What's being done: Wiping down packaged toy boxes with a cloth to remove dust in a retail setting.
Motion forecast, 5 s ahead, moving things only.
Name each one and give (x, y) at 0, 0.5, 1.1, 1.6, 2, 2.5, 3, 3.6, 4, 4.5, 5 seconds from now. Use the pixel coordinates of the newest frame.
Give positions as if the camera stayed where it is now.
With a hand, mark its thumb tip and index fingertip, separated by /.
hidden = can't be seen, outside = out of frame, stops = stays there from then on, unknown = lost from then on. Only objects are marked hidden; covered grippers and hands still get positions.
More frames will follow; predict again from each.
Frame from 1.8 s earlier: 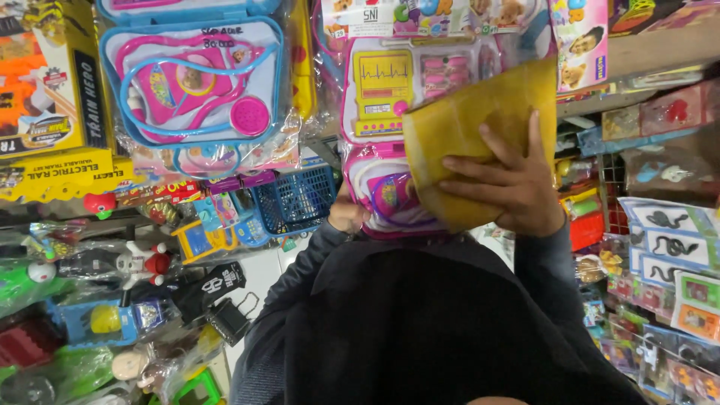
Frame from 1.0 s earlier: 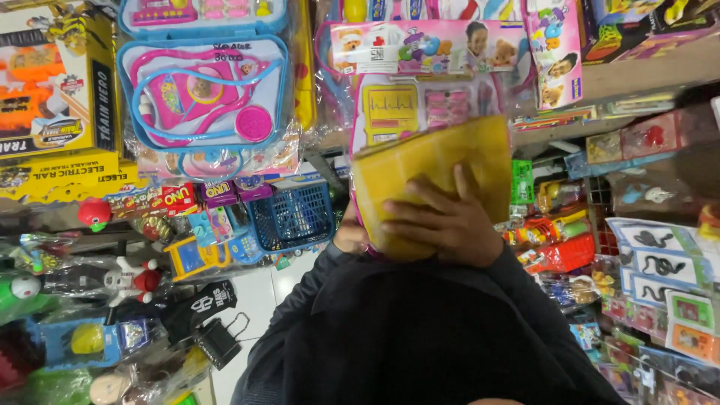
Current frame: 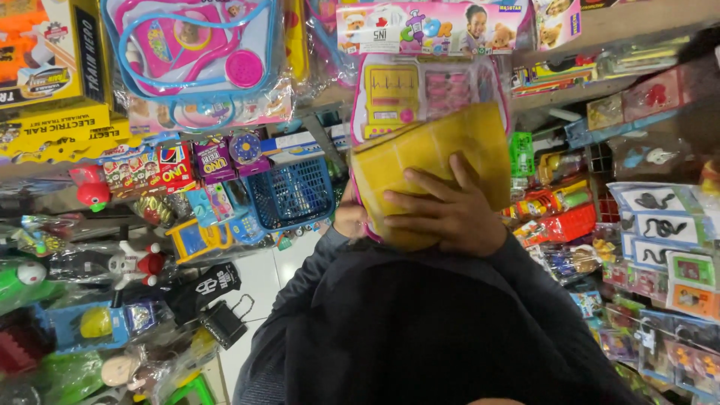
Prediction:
left hand: (365, 219)/(379, 158) (357, 224)/(367, 158) (367, 232)/(383, 168) (369, 247)/(396, 182) (369, 243)/(403, 178) (358, 230)/(379, 165) (365, 214)/(382, 149) (348, 205)/(355, 139) (360, 198)/(363, 146) (411, 182)/(362, 89) (406, 181)/(386, 126)
right hand: (433, 231)/(399, 213) (466, 217)/(439, 200) (418, 213)/(390, 202) (432, 163)/(415, 134) (440, 166)/(395, 143) (469, 162)/(437, 124) (414, 196)/(393, 174) (502, 175)/(502, 144) (488, 205)/(500, 174) (510, 197)/(518, 182) (455, 224)/(433, 217)

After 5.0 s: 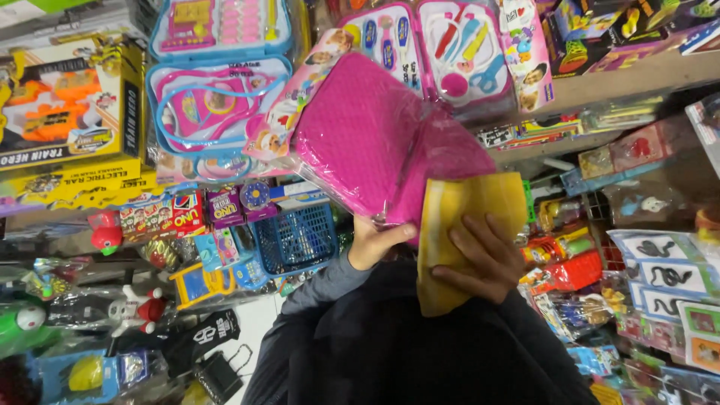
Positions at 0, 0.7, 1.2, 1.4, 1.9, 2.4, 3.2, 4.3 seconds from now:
left hand: (410, 232)/(392, 183) (332, 181)/(353, 150) (329, 186)/(357, 155) (330, 183)/(360, 154) (337, 185)/(371, 161) (340, 187)/(371, 163) (347, 193)/(383, 176) (372, 208)/(397, 189)
right hand: (457, 273)/(437, 266) (442, 246)/(424, 231) (440, 222)/(440, 188) (419, 246)/(414, 208) (425, 225)/(429, 181) (409, 243)/(399, 203) (418, 207)/(405, 172) (417, 198)/(392, 155)

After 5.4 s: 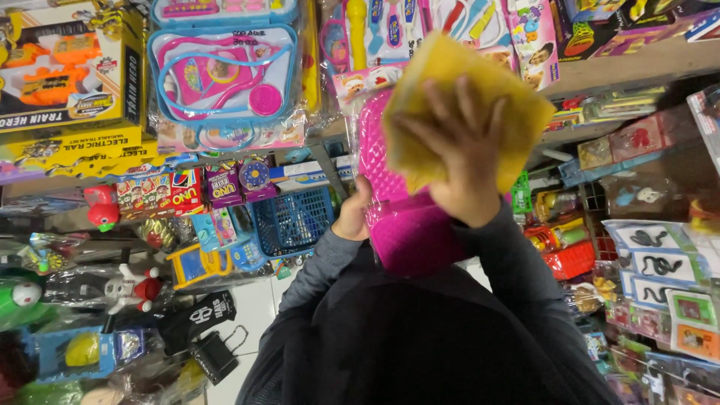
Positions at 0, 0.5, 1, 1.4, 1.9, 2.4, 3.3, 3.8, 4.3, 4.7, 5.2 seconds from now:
left hand: (365, 181)/(398, 166) (370, 180)/(398, 164) (349, 165)/(392, 151) (344, 161)/(386, 149) (345, 156)/(385, 134) (348, 161)/(389, 141) (352, 153)/(391, 137) (371, 158)/(407, 145) (357, 156)/(390, 139) (353, 146)/(390, 131) (333, 130)/(373, 108)
right hand: (407, 167)/(391, 129) (411, 150)/(400, 114) (401, 177)/(387, 142) (434, 189)/(407, 155) (417, 210)/(397, 172) (425, 163)/(416, 123) (409, 157)/(390, 124) (444, 107)/(431, 70) (421, 125)/(422, 93) (410, 172)/(392, 137) (418, 166)/(415, 133)

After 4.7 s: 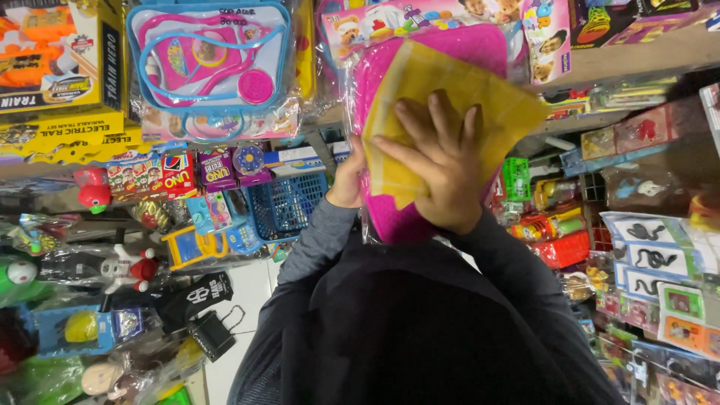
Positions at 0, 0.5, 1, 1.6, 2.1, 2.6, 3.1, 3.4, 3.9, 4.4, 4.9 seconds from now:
left hand: (350, 138)/(390, 123) (330, 120)/(372, 99) (339, 111)/(382, 96) (311, 101)/(355, 76) (329, 124)/(369, 111) (340, 148)/(380, 136) (352, 157)/(393, 147) (352, 154)/(393, 142) (331, 144)/(364, 131) (380, 137)/(365, 107) (419, 206)/(428, 168)
right hand: (408, 168)/(390, 130) (417, 161)/(414, 127) (391, 202)/(391, 156) (398, 215)/(398, 165) (429, 236)/(410, 211) (439, 230)/(420, 213) (413, 238)/(394, 207) (429, 214)/(422, 171) (517, 189)/(520, 168) (496, 229)/(527, 184) (442, 228)/(426, 212)

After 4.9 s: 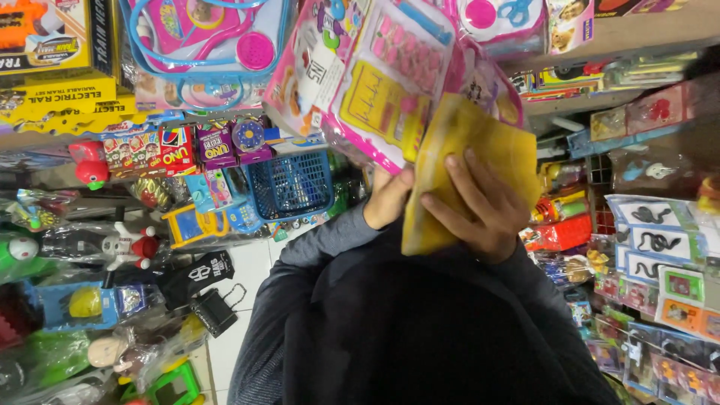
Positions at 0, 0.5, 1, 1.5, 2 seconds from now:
left hand: (420, 185)/(430, 145) (350, 143)/(391, 119) (378, 146)/(410, 128) (349, 97)/(377, 56) (405, 48)/(430, 26)
right hand: (443, 208)/(427, 192) (394, 210)/(385, 159) (441, 123)/(447, 81) (584, 162)/(600, 149) (619, 76)/(646, 61)

